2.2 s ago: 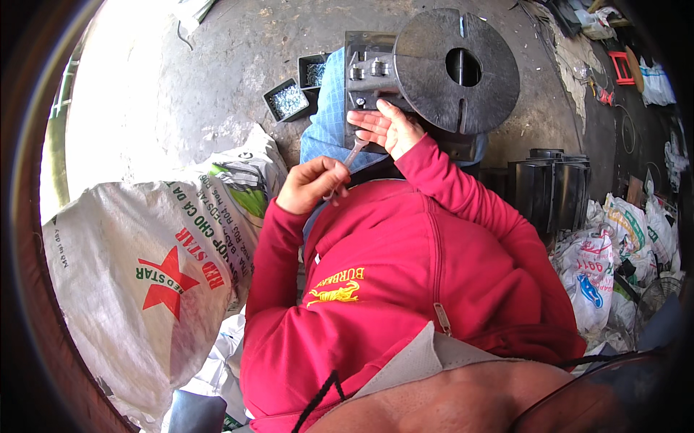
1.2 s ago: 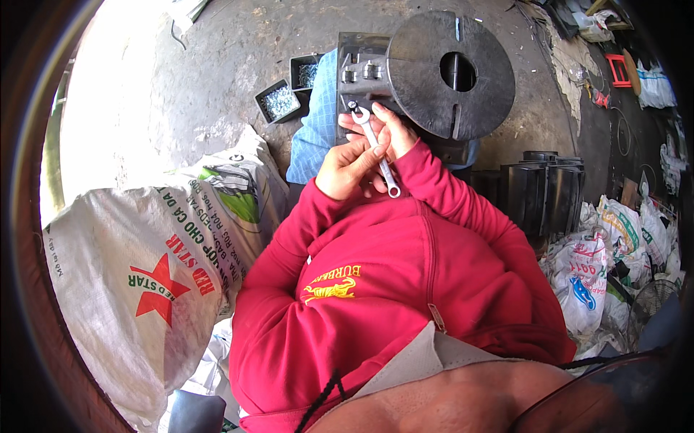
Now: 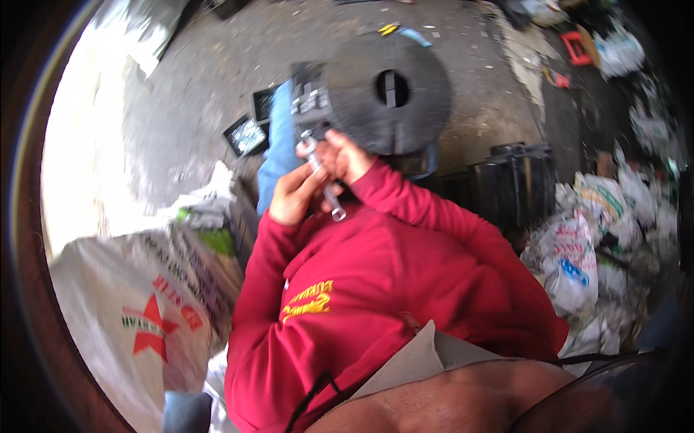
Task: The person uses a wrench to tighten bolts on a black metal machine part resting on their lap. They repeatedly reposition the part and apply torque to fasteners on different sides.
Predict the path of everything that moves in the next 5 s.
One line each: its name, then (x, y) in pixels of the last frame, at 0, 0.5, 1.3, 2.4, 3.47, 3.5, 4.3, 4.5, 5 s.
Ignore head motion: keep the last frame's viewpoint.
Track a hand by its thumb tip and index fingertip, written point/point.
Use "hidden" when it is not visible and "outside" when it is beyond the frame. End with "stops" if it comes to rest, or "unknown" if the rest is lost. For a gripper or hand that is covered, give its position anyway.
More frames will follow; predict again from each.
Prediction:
black machine part with round disc: (367, 108) (373, 110) (368, 110) (388, 119) (358, 105) (356, 106) (371, 95) (379, 94) (382, 101)
silver combination wrench: (322, 176) (335, 169) (295, 152) hidden (338, 178) (349, 175) (405, 142) (413, 140) (412, 146)
left hand: (318, 172)/(330, 174) (323, 160)/(338, 166) (292, 150)/(293, 167) (251, 144)/(250, 147) (334, 175)/(332, 168) (355, 179)/(353, 171) (411, 141)/(420, 123) (417, 136)/(425, 120) (420, 138)/(423, 123)
right hand: (335, 135)/(307, 146) (339, 139)/(308, 155) (335, 131)/(302, 139) (383, 177)/(364, 174) (423, 129)/(401, 132) (422, 129)/(400, 131) (422, 143)/(411, 135) (419, 142)/(409, 137) (415, 151)/(406, 138)

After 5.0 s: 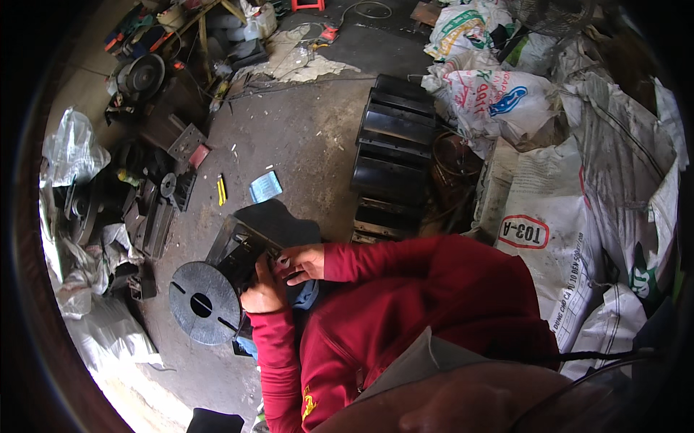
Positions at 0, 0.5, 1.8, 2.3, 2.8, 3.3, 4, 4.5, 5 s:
black machine part with round disc: (230, 279) (230, 281) (229, 286) (227, 287) (230, 286) (230, 284) (230, 283) (270, 239) (313, 222)
silver combination wrench: (275, 267) (277, 269) (280, 282) (278, 286) (271, 329) (260, 347) (283, 322) hidden hidden
left hand: (273, 258)/(262, 250) (277, 266)/(266, 255) (273, 275)/(263, 259) (268, 273)/(259, 257) (273, 318)/(268, 315) (260, 328)/(256, 326) (291, 317)/(279, 310) (252, 342)/(253, 347) (239, 308)/(240, 307)
right hand: (287, 261)/(276, 261) (290, 258)/(278, 259) (293, 270)/(274, 260) (292, 275)/(271, 262) (300, 222)/(287, 232) (297, 223)/(286, 220) (302, 291)/(286, 290) (310, 239)/(283, 215) (340, 185)/(331, 160)

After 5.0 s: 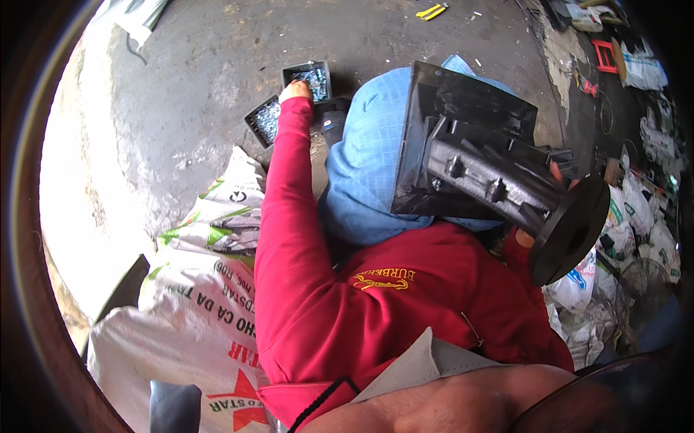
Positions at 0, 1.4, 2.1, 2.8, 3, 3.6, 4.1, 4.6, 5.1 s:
black machine part with round disc: (493, 168) (503, 198) (491, 238) (491, 228) (490, 227) (479, 223) (483, 221) (484, 204) (490, 198)
silver combination wrench: hidden (271, 66) (509, 133) (475, 165) (479, 163) (489, 157) (445, 154) (429, 160) (467, 171)
small silver bolt: hidden (293, 61) hidden hidden hidden (471, 178) (475, 185) (477, 170) (485, 166)
left hand: (305, 87)/(303, 87) (289, 64)/(288, 60) (509, 141)/(525, 126) (475, 188)/(483, 170) (475, 185)/(490, 169) (494, 176)/(482, 152) (491, 279)/(436, 223) (409, 157)/(449, 135) (441, 163)/(495, 160)
right hand: (530, 185)/(542, 166) (502, 160)/(484, 148) (544, 121)/(516, 120) (496, 156)/(478, 157) (496, 177)/(477, 165) (478, 188)/(469, 170) (480, 182)/(479, 178) (481, 168)/(482, 163) (487, 163)/(488, 160)

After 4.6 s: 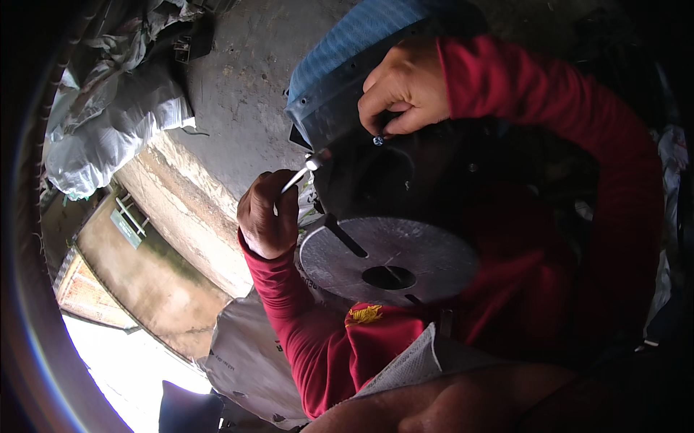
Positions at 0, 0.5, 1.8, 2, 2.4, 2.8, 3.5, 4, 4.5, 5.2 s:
silver combination wrench: (291, 183) (313, 178) (346, 171) (333, 177) (349, 148) (326, 183) (333, 164) (348, 142) (347, 138) (342, 174)
left hand: (284, 186)/(284, 159) (314, 170)/(327, 152) (322, 160)/(349, 142) (311, 181)/(335, 160) (327, 165)/(348, 144) (315, 171)/(339, 151) (327, 170)/(341, 150) (336, 160)/(362, 133) (331, 146)/(361, 127) (328, 163)/(354, 149)
right hand: (390, 130)/(382, 127) (390, 122)/(383, 120) (385, 114)/(396, 110) (386, 120)/(393, 116) (385, 107)/(393, 106) (385, 102)/(395, 103) stops

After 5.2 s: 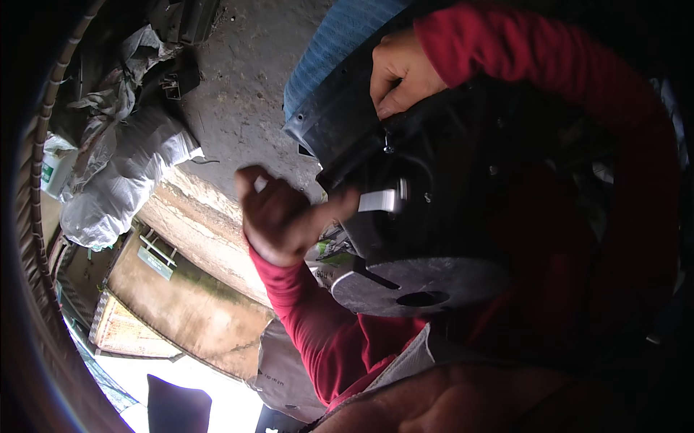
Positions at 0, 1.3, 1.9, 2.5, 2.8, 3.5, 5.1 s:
black machine part with round disc: (412, 186) (412, 186) (386, 145) (396, 122) (403, 114) (391, 94) (355, 124)
silver combination wrench: (352, 202) (331, 185) (295, 47) hidden hidden hidden (375, 200)
left hand: (337, 192)/(357, 177) (318, 195)/(332, 172) (293, 78)/(303, 71) (326, 48)/(322, 58) (291, 79)/(293, 81) (339, 145)/(349, 138) (381, 221)/(365, 218)
right hand: (381, 113)/(388, 111) (387, 122)/(387, 128) (498, 185)/(482, 174) (487, 139)/(478, 139) (471, 106)/(470, 115) outside (395, 123)/(429, 132)

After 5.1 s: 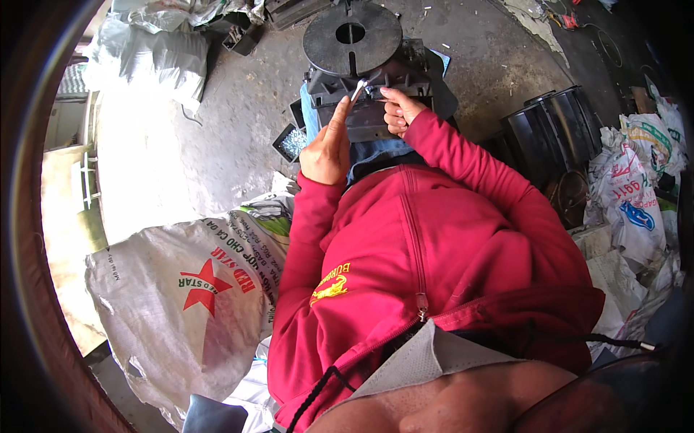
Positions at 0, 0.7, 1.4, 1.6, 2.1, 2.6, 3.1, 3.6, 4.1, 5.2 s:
silver combination wrench: (351, 102) (353, 95) (371, 95) (378, 103) (371, 102) (363, 101) hidden hidden hidden (365, 120)
left hand: (338, 134)/(340, 104) (343, 122)/(347, 96) (369, 98)/(368, 85) (369, 102)/(369, 88) (371, 112)/(359, 93) (351, 117)/(360, 90) (355, 118)/(366, 91) (353, 117)/(361, 91) (354, 116)/(361, 91) (350, 137)/(364, 116)
right hand: (383, 87)/(399, 106) (385, 84)/(397, 107) (391, 88)/(391, 104) (390, 91)/(394, 106) (389, 90)/(394, 105) (388, 94)/(401, 114) (391, 95)/(403, 119) (389, 93)/(402, 116) (391, 96)/(405, 117) (427, 117)/(424, 101)

